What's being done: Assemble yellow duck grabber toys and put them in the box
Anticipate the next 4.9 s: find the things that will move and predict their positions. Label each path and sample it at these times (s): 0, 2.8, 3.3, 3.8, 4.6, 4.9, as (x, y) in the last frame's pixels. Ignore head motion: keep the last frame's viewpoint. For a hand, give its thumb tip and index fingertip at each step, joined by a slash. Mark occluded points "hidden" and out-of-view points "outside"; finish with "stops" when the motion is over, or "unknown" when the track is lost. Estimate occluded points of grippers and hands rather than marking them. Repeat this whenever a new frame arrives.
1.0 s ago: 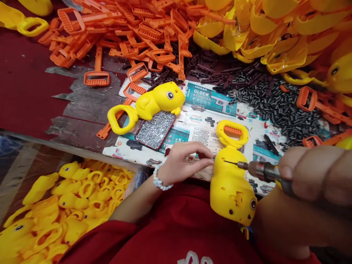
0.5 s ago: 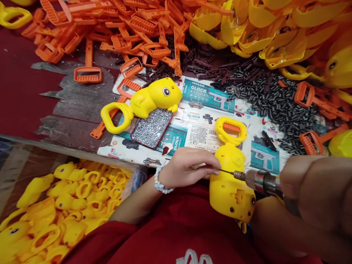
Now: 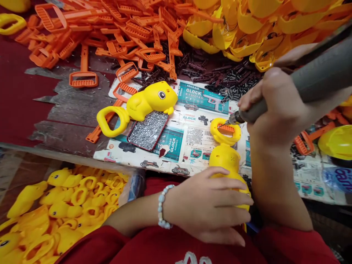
grey electric screwdriver: (303, 84) hidden hidden hidden outside outside
yellow duck belly shell half: hidden outside outside outside (196, 164) (197, 156)
left hand: (249, 236)/(244, 210) outside unknown

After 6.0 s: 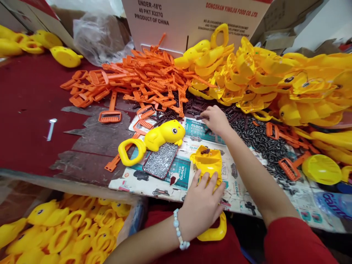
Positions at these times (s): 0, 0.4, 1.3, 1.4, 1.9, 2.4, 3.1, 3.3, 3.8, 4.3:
yellow duck belly shell half: (210, 180) (210, 182) (209, 179) (211, 180) (218, 189) (222, 189) (212, 183) (210, 186) (215, 192) (218, 193)
orange trigger lever: hidden hidden hidden hidden hidden (229, 175) (222, 192) stops
small dark brown plastic link: (200, 117) (214, 127) (213, 152) (210, 154) (218, 155) (218, 155) (218, 155) (218, 155) (218, 155) hidden
left hand: (226, 206)/(225, 184) (225, 206)/(225, 185) (226, 210)/(226, 187) (224, 212)/(226, 190) (163, 99)/(165, 100) (187, 214)/(204, 215) (206, 158)/(209, 149) (206, 159)/(214, 147) (207, 165)/(213, 151) (207, 164)/(213, 152)
right hand: (202, 122)/(201, 121) (218, 130)/(216, 129) (217, 153)/(216, 156) (217, 154)/(216, 155) (224, 156)/(222, 150) (256, 172)/(228, 146) (227, 205)/(219, 183) (224, 197)/(219, 177) (222, 199)/(217, 179) (227, 197)/(219, 179)

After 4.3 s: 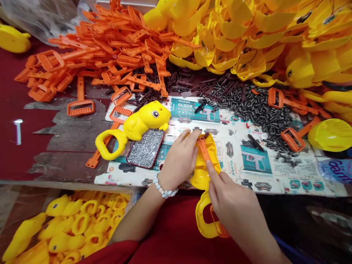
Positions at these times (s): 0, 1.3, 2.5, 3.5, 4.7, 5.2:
yellow duck belly shell half: (205, 178) (218, 185) (217, 187) (215, 181) (174, 126) (187, 135)
orange trigger lever: (212, 172) (224, 194) (227, 196) (225, 199) (166, 143) (179, 148)
small dark brown plastic link: hidden hidden hidden hidden (194, 78) (211, 101)
small dark brown plastic link: hidden (210, 143) (211, 144) hidden (202, 87) (215, 111)
small black metal spring: hidden hidden (215, 165) (204, 156) hidden hidden
left hand: (195, 146)/(202, 131) (208, 146)/(206, 147) (209, 148)/(205, 147) (200, 162)/(201, 150) (155, 165)/(162, 154) (152, 192)/(158, 153)
right hand: (218, 179)/(210, 160) (244, 121)/(239, 119) (218, 165)/(217, 164) (207, 158)/(206, 158) (214, 73)/(218, 59) unknown

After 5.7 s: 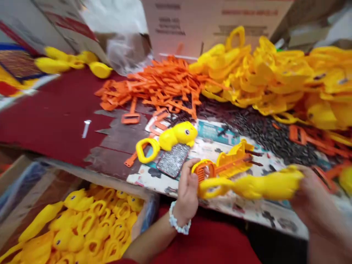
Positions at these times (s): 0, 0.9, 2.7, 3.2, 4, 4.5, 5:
yellow duck belly shell half: (228, 166) (243, 171) (253, 162) (241, 175) (221, 197) (210, 188) (204, 184)
yellow duck top shell half: hidden (258, 192) (258, 196) (249, 190) (236, 181) (236, 191) (230, 190)
orange trigger lever: (220, 170) (234, 187) hidden hidden hidden (267, 189) (266, 191)
small dark brown plastic link: (254, 153) (266, 166) hidden hidden hidden hidden hidden
small dark brown plastic link: (255, 163) (263, 172) hidden hidden hidden hidden hidden
left hand: (196, 174)/(199, 164) (216, 196)/(218, 193) (207, 184)/(206, 171) unknown

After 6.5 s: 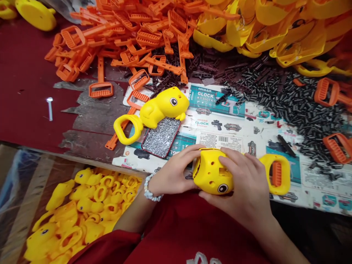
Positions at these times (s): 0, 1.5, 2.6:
yellow duck belly shell half: (197, 170) (229, 165) (222, 138)
yellow duck top shell half: (227, 173) (232, 184) (212, 158)
orange trigger lever: (276, 174) hidden (307, 84)
left hand: (206, 186)/(210, 154) (237, 204)/(218, 154) (167, 145)/(189, 134)
right hand: (205, 185)/(220, 161) (243, 173)/(240, 161) (342, 255)/(281, 207)

